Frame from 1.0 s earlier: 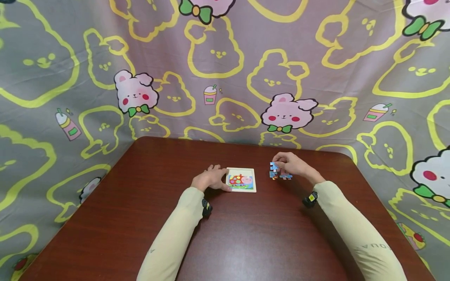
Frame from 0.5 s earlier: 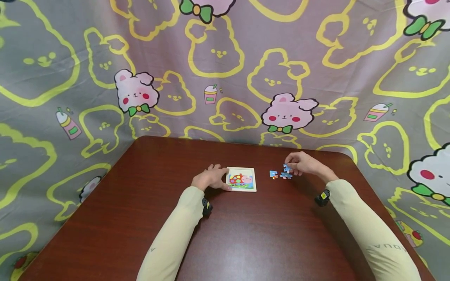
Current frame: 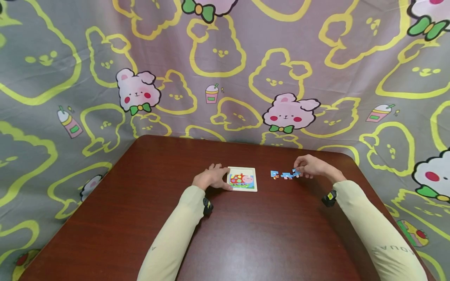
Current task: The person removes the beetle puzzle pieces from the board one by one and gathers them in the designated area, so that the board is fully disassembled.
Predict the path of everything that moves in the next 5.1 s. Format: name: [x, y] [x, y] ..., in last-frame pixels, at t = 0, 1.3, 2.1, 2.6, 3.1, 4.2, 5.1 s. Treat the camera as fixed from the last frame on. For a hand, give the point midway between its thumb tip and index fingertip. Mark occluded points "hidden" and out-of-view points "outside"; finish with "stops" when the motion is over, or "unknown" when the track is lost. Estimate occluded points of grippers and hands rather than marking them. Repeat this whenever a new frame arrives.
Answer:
light blue corner puzzle piece: [296, 173] [301, 180] stops
right hand: [296, 170] [284, 170] [255, 173] [242, 175] [236, 179] stops

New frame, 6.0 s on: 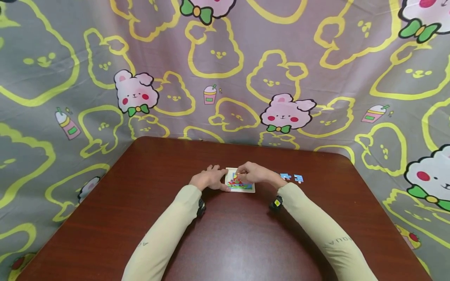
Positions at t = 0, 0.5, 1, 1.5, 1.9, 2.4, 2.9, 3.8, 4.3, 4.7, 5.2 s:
red, yellow and blue edge puzzle piece: [237, 177] [250, 176] [261, 178] [271, 182] [274, 185] stops
right hand: [238, 179] [251, 178] [262, 179] [273, 182] [276, 185] [277, 185] [276, 184] [256, 180] [244, 179] [241, 179] [241, 181]

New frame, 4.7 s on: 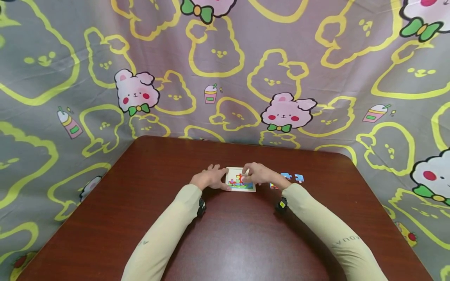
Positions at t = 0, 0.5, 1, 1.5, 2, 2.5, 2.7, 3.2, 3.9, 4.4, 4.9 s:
red and yellow center puzzle piece: [239, 179] [239, 179] [240, 178] [240, 176] [239, 174] [237, 174] [239, 174] [248, 173] [259, 173] [269, 176] [278, 178]
right hand: [242, 178] [241, 180] [242, 179] [241, 179] [240, 177] [238, 176] [239, 175] [248, 172] [260, 172] [270, 175] [279, 177]

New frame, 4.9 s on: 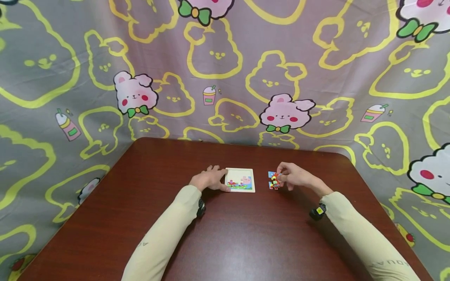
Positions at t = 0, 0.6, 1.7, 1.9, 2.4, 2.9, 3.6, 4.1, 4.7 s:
red and yellow center puzzle piece: [276, 179] [285, 183] [287, 188] stops
right hand: [278, 177] [286, 180] [287, 185] [284, 180] [267, 175] [255, 177] [249, 180] stops

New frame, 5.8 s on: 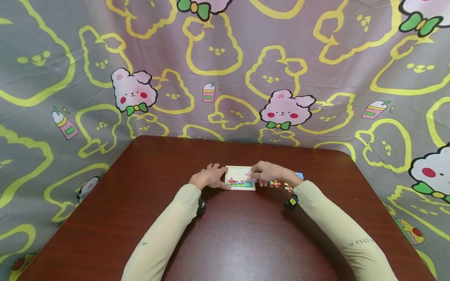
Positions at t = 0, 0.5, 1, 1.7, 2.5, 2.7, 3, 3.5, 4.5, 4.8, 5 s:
pink puzzle piece: [250, 175] [263, 177] [274, 179] [291, 180] [301, 184] stops
right hand: [250, 179] [264, 180] [277, 180] [292, 183] [302, 185] [303, 184] [300, 182] [282, 176] [247, 175] [240, 179] [238, 180]

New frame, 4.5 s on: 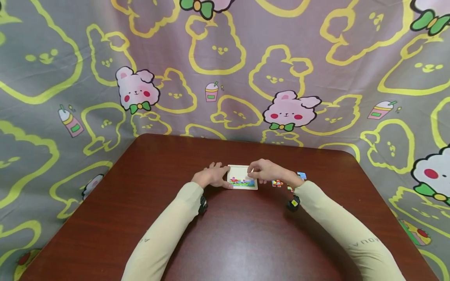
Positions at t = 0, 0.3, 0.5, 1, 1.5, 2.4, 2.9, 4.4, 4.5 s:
green and red corner puzzle piece: [235, 182] [235, 182] [235, 182] [235, 182] [234, 182] [235, 180] [245, 176] [276, 195] [277, 196]
right hand: [248, 176] [242, 179] [239, 181] [236, 183] [237, 183] [236, 180] [245, 176] [276, 194] [277, 195]

